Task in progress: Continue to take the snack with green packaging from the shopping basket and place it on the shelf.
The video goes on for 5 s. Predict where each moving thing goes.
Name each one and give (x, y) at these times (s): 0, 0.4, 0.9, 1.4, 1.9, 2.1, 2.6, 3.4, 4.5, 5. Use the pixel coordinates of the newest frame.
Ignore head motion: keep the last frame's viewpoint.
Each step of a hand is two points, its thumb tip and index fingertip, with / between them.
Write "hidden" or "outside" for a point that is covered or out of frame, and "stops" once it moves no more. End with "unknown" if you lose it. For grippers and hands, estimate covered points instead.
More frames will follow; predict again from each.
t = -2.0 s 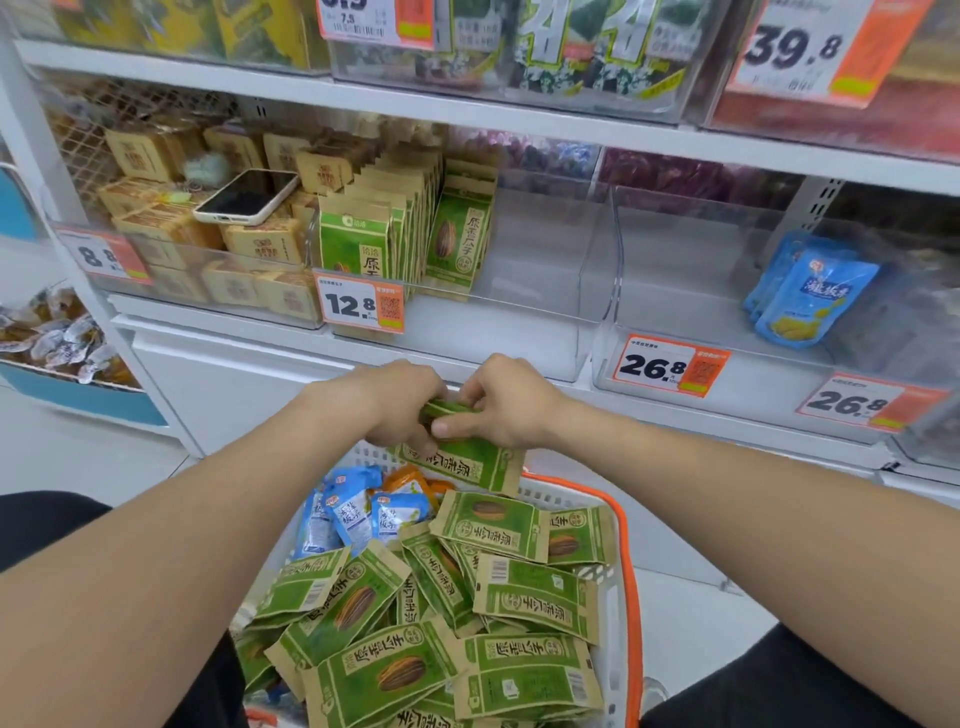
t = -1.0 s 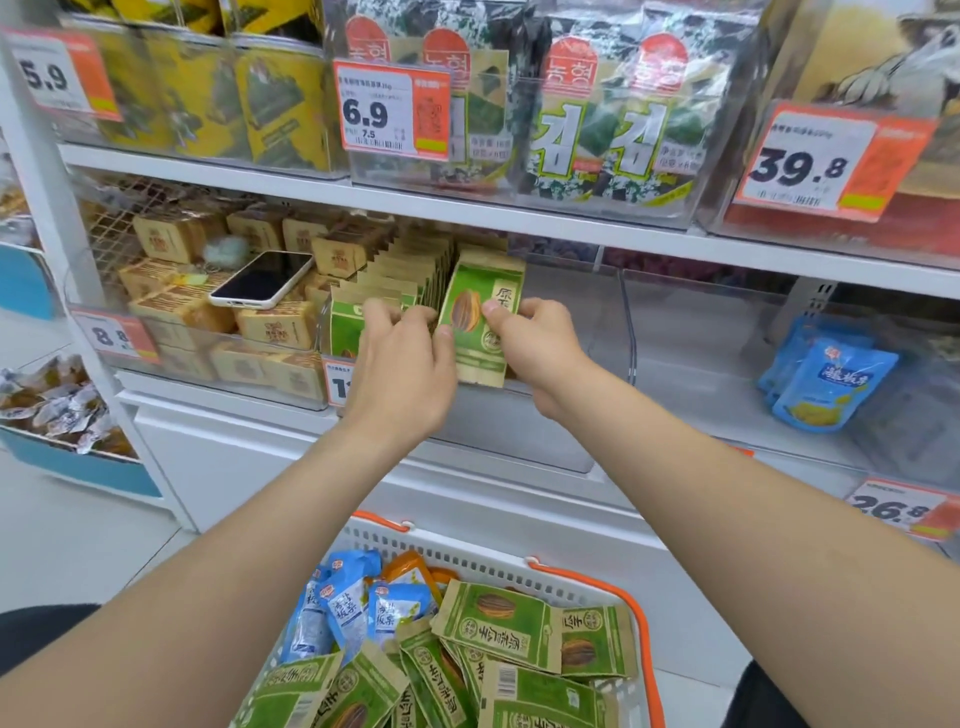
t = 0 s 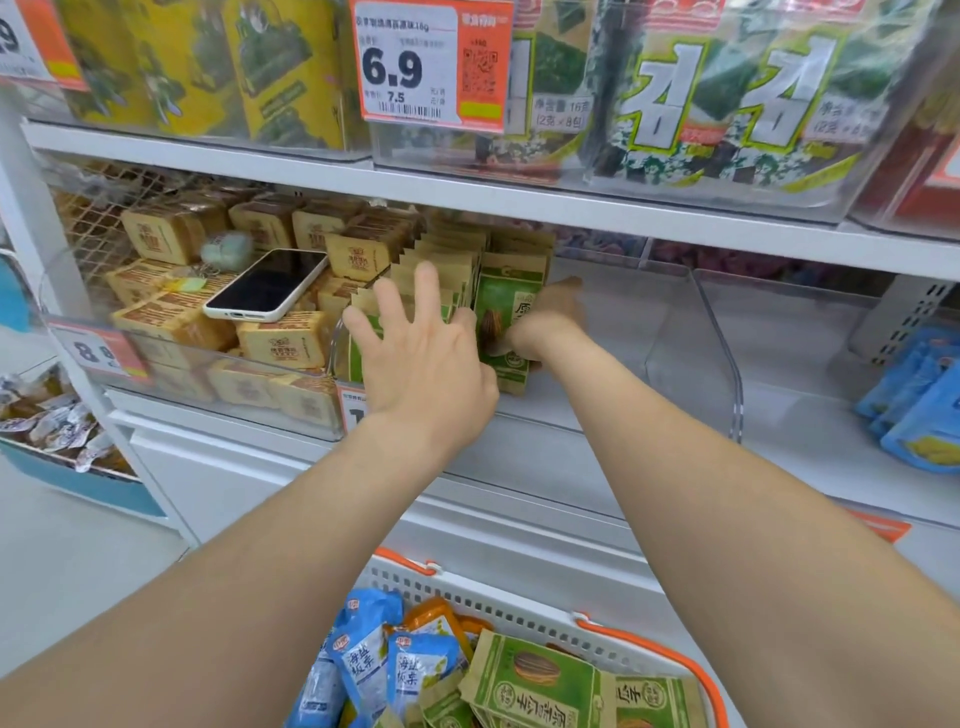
green sunflower seed packet: outside outside outside outside outside outside outside (532, 575) (506, 315) (501, 317)
left hand: (474, 362)/(455, 338) (472, 364)/(453, 337) (482, 384)/(473, 331) (486, 538)/(474, 521) outside/(519, 715) outside/(531, 719) outside/(516, 689) (548, 513)/(517, 555) (475, 377)/(451, 350) (476, 373)/(454, 346)
right hand: (478, 350)/(560, 300) (485, 330)/(527, 317) (520, 343)/(529, 348) (538, 550)/(583, 547) outside outside outside (545, 462)/(555, 425) (522, 333)/(536, 301) (485, 339)/(536, 333)

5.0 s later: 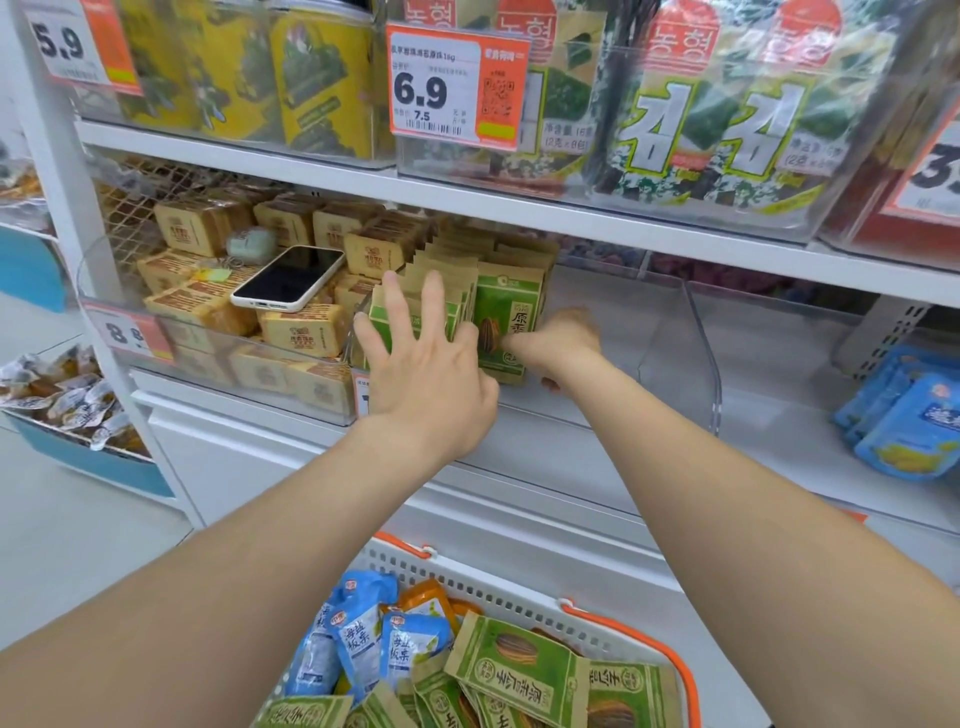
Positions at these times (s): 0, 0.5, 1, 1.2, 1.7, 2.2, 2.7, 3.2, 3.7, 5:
green sunflower seed packet: (518, 668) (518, 668) (518, 668) (518, 668) (499, 704) (479, 613) (510, 497) (516, 354) (531, 317) (513, 357)
left hand: (481, 367)/(461, 342) (468, 427)/(460, 400) (482, 632)/(466, 606) (479, 630)/(463, 618) (472, 622)/(464, 619) (448, 651)/(460, 599) (523, 498)/(515, 486) (478, 346)/(500, 381) (477, 385)/(483, 397) (484, 582)/(479, 588)
right hand: (489, 338)/(537, 335) (522, 409)/(536, 422) (576, 663)/(545, 633) (576, 703)/(530, 673) outside/(531, 688) (455, 658)/(502, 611) (504, 467)/(515, 463) (538, 358)/(542, 370) (549, 318)/(570, 313) (555, 622)/(584, 620)

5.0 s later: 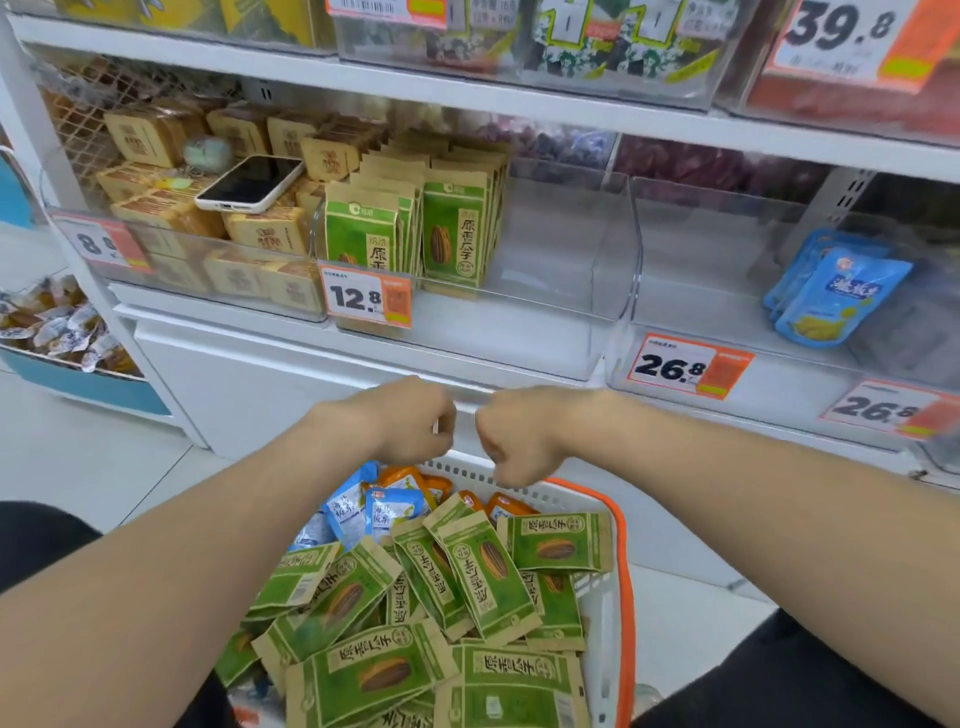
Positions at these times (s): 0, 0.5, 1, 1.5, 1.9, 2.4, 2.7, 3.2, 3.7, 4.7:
green sunflower seed packet: (555, 542) (539, 549) (531, 560) (476, 440) (471, 322) (481, 217) (471, 222) (449, 232) (449, 225) (446, 248)
left hand: (447, 436)/(444, 444) (493, 491)/(483, 491) (479, 481)/(468, 499) (469, 369)/(442, 436) (428, 254)/(439, 321) (407, 256)/(420, 227) (400, 255)/(398, 199) (416, 265)/(391, 190) (409, 263)/(397, 190) (415, 280)/(411, 227)
right hand: (506, 463)/(528, 456) (585, 566)/(561, 551) (530, 554)/(540, 555) (470, 444)/(479, 421) (476, 279)/(507, 284) (475, 180)/(494, 203) (484, 222)/(497, 197) (437, 237)/(477, 244) (431, 232)/(466, 251) (416, 286)/(465, 269)

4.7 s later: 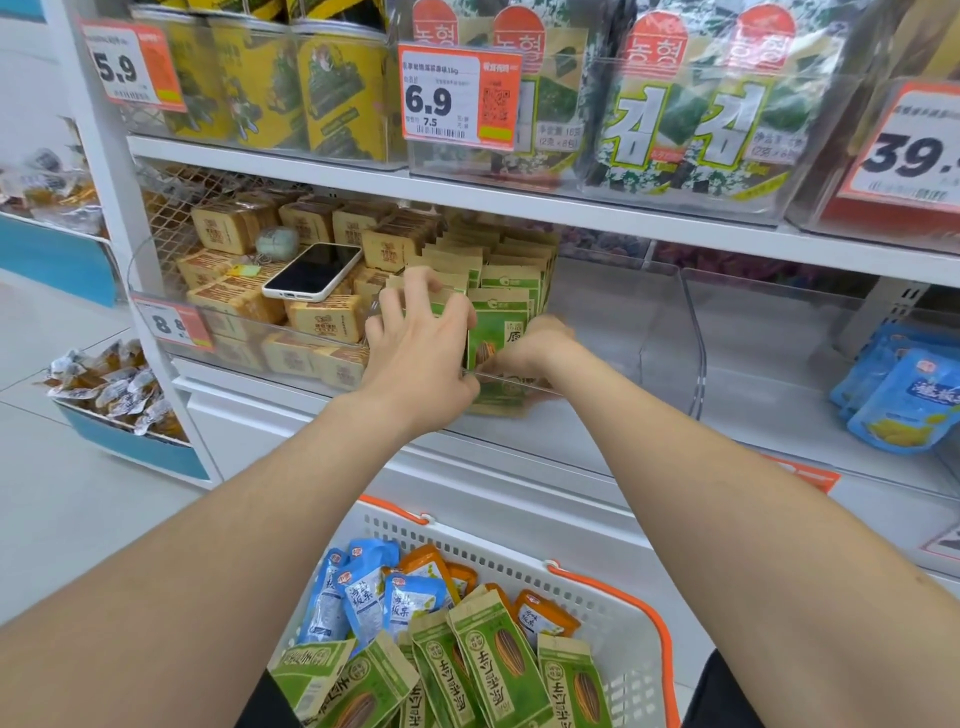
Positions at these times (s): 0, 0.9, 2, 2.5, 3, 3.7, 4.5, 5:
green sunflower seed packet: (497, 339) (503, 323) (500, 320) (504, 322) (499, 317) (494, 331) (498, 319) (504, 326)
left hand: (465, 373)/(465, 322) (486, 382)/(467, 316) (466, 382)/(461, 304) (471, 383)/(462, 302) (470, 385)/(461, 302) (466, 383)/(461, 297) (461, 384)/(462, 302) (457, 384)/(458, 295)
right hand: (463, 374)/(511, 354) (478, 338)/(512, 337) (471, 356)/(519, 339) (476, 363)/(519, 351) (483, 339)/(521, 327) (481, 342)/(515, 335) (484, 335)/(529, 323) (472, 355)/(518, 351)

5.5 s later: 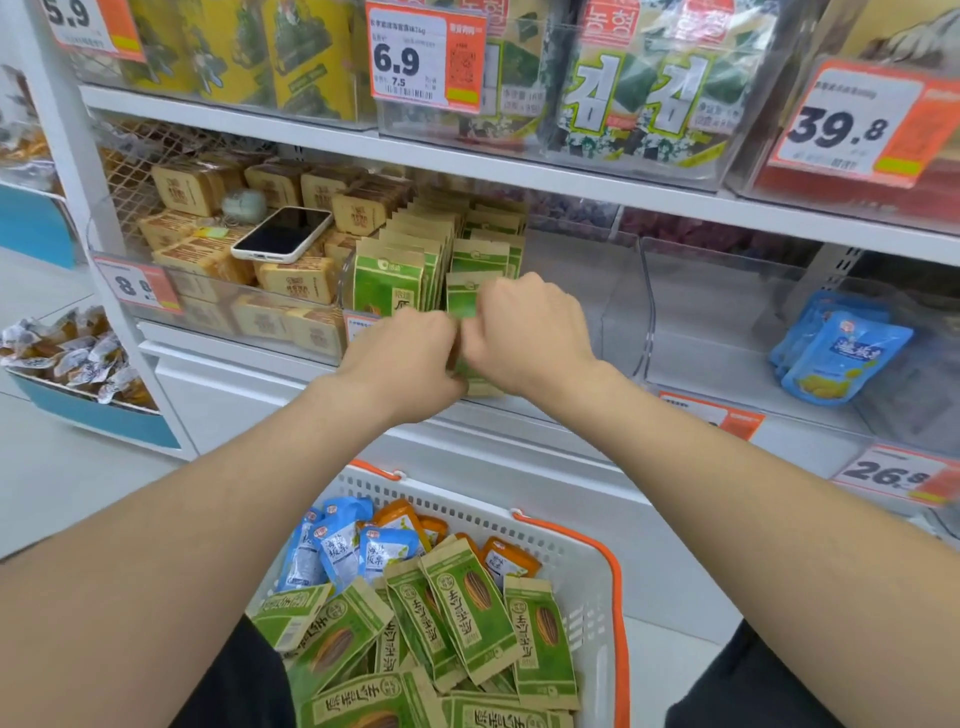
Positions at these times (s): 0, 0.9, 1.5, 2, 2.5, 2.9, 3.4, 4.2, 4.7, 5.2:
green sunflower seed packet: (470, 608) (469, 615) (424, 517) (477, 318) (514, 277) (489, 333) (480, 319) (467, 298) stops
left hand: (454, 376)/(443, 358) (460, 499)/(466, 501) (400, 523)/(435, 446) (476, 320)/(485, 328) (417, 317)/(427, 284) (419, 322)/(418, 285) (422, 319)/(413, 275) (427, 323)/(410, 250) (425, 331)/(407, 256) (424, 335)/(409, 263)
right hand: (475, 318)/(499, 327) (458, 624)/(484, 556) (412, 506)/(442, 486) (479, 296)/(513, 294) (508, 277)/(537, 283) (468, 368)/(480, 342) unknown

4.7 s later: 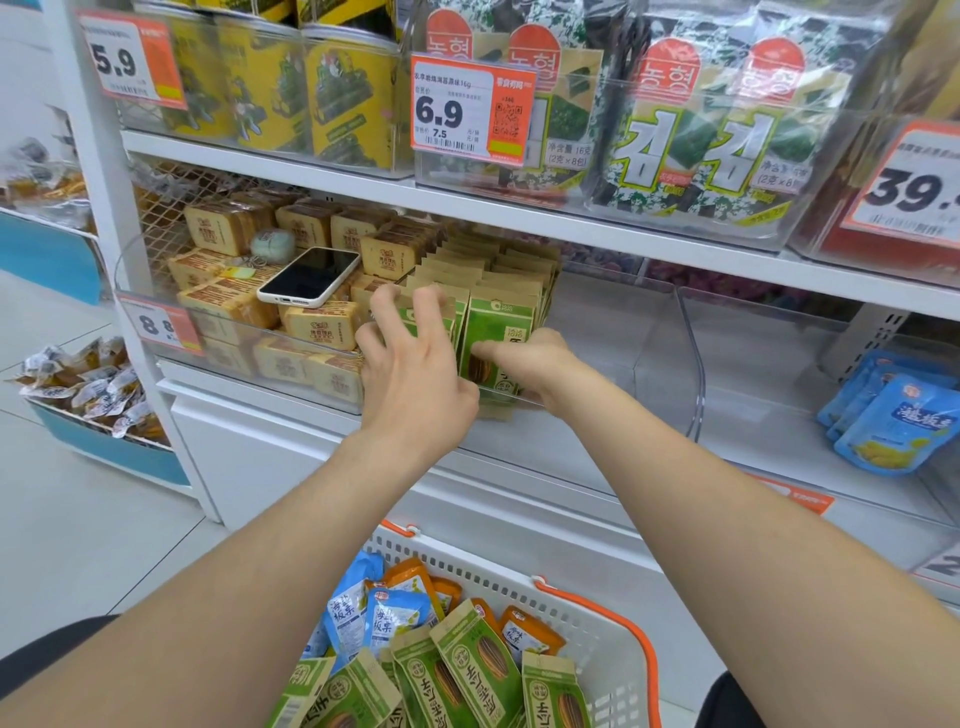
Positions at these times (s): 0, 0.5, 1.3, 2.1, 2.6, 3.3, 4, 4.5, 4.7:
green sunflower seed packet: (557, 693) (557, 693) (557, 693) outside (521, 570) (513, 384) (508, 332) (488, 364) (485, 368)
left hand: (454, 384)/(438, 306) (452, 391)/(440, 315) (475, 647)/(465, 621) (469, 643)/(508, 607) (481, 503)/(482, 530) (481, 323)/(488, 368) (448, 406)/(441, 360) (447, 418)/(431, 380) (452, 438)/(431, 415)
right hand: (464, 345)/(494, 349) (486, 351)/(529, 355) (562, 659)/(527, 636) outside/(529, 710) (491, 543)/(522, 494) (496, 348)/(525, 359) (514, 318)/(537, 293) (471, 368)/(539, 336) (504, 360)/(551, 336)

